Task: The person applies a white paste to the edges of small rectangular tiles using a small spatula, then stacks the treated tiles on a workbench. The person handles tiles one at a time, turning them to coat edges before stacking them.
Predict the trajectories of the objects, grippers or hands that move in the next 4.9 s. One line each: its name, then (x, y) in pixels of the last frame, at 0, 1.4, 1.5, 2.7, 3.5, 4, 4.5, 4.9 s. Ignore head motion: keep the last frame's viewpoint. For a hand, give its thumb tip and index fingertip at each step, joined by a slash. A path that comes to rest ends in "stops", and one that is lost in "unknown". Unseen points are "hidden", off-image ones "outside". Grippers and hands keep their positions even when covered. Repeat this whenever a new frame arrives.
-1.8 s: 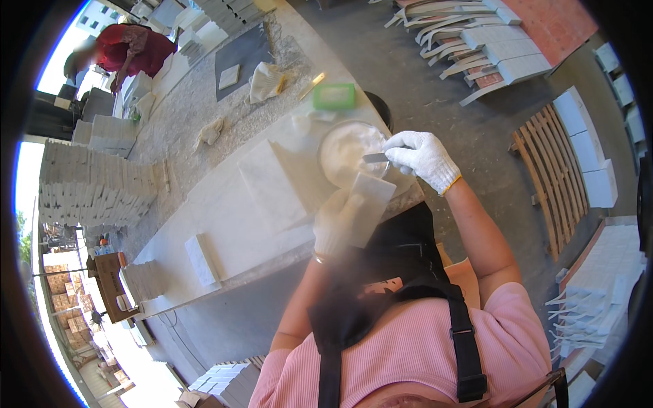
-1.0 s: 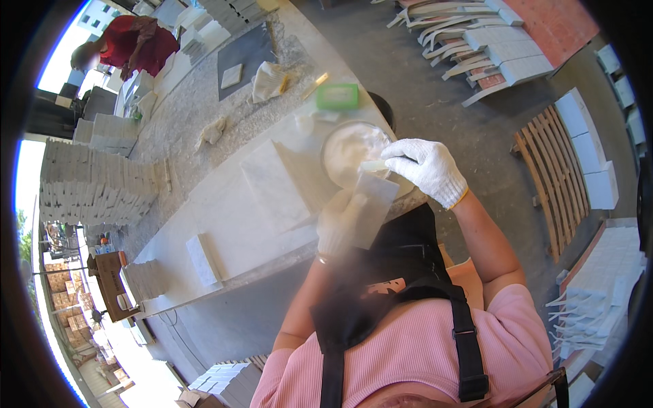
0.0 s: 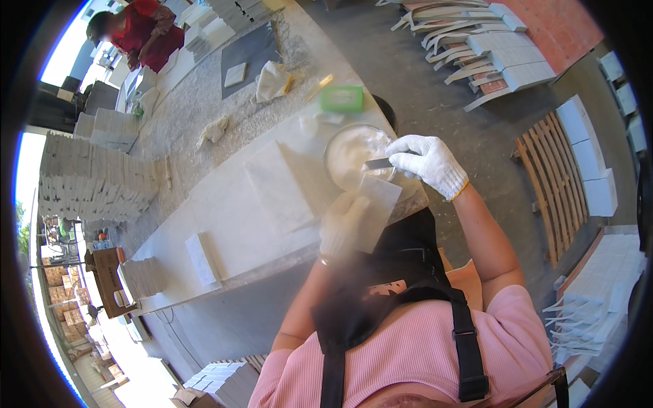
small metal spatula blade: (381, 163) (381, 149) (379, 153) (380, 165) (380, 163) (381, 162) (390, 163) (377, 145)
right hand: (394, 158)/(389, 153) (394, 145)/(390, 139) (387, 148)/(384, 142) (394, 161)/(391, 151) (395, 160)/(389, 153) (397, 160)/(392, 151) (405, 159)/(400, 154) (367, 140)/(372, 125)

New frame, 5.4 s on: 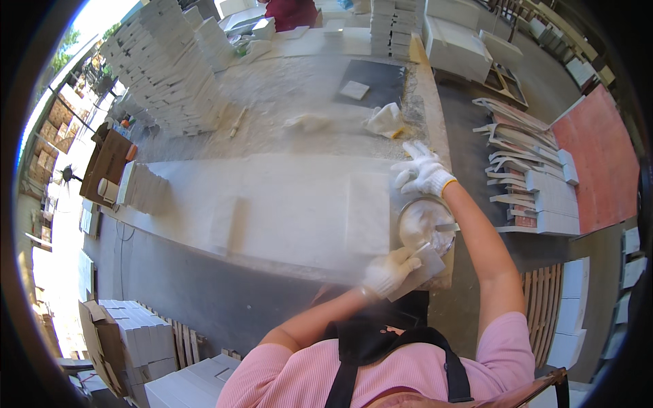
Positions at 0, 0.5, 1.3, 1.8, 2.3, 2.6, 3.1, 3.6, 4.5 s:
small white glue bottle: (404, 180) (449, 197) (456, 251) (456, 249) (457, 249) (458, 249) (459, 246) (413, 175) (401, 183)
right hand: (407, 190)/(398, 169) (440, 211)/(441, 188) (449, 262)/(451, 247) (449, 260)/(450, 246) (450, 259)/(450, 246) (450, 258)/(449, 246) (452, 255)/(452, 240) (411, 186)/(408, 173) (452, 227)/(455, 223)

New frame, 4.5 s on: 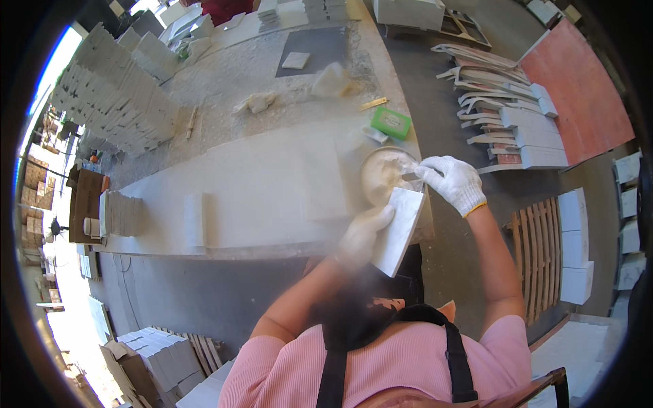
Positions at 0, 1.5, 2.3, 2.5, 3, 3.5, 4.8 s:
small metal spatula blade: (414, 175) (413, 189) (412, 192) (423, 175) (415, 179) stops
small white glue bottle: (356, 138) (356, 138) (356, 138) (356, 138) (356, 138) (360, 137) (449, 210)
left hand: (390, 209)/(398, 216) (386, 217)/(378, 210) (390, 220)/(386, 213) (395, 208)/(391, 206) (397, 213)/(394, 215) (393, 221)/(390, 218) (390, 222)/(387, 213)
right hand: (419, 174)/(424, 169) (426, 191)/(421, 183) (433, 193)/(427, 186) (443, 174)/(440, 167) (418, 146)/(417, 132) (363, 147)/(354, 126) (438, 222)/(444, 200)

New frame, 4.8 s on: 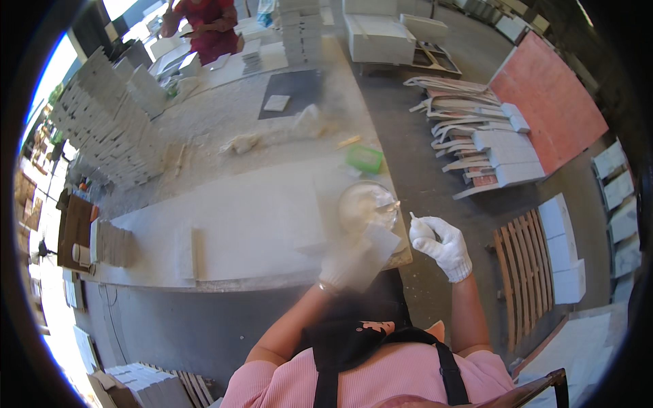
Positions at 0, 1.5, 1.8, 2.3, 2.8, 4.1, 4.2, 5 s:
small white glue bottle: (420, 231) (416, 229) (409, 224) (405, 221) stops
right hand: (413, 243)/(417, 223) (412, 237)/(413, 218) (408, 234)/(410, 216) (406, 233)/(406, 218) (403, 233)/(402, 220) stops

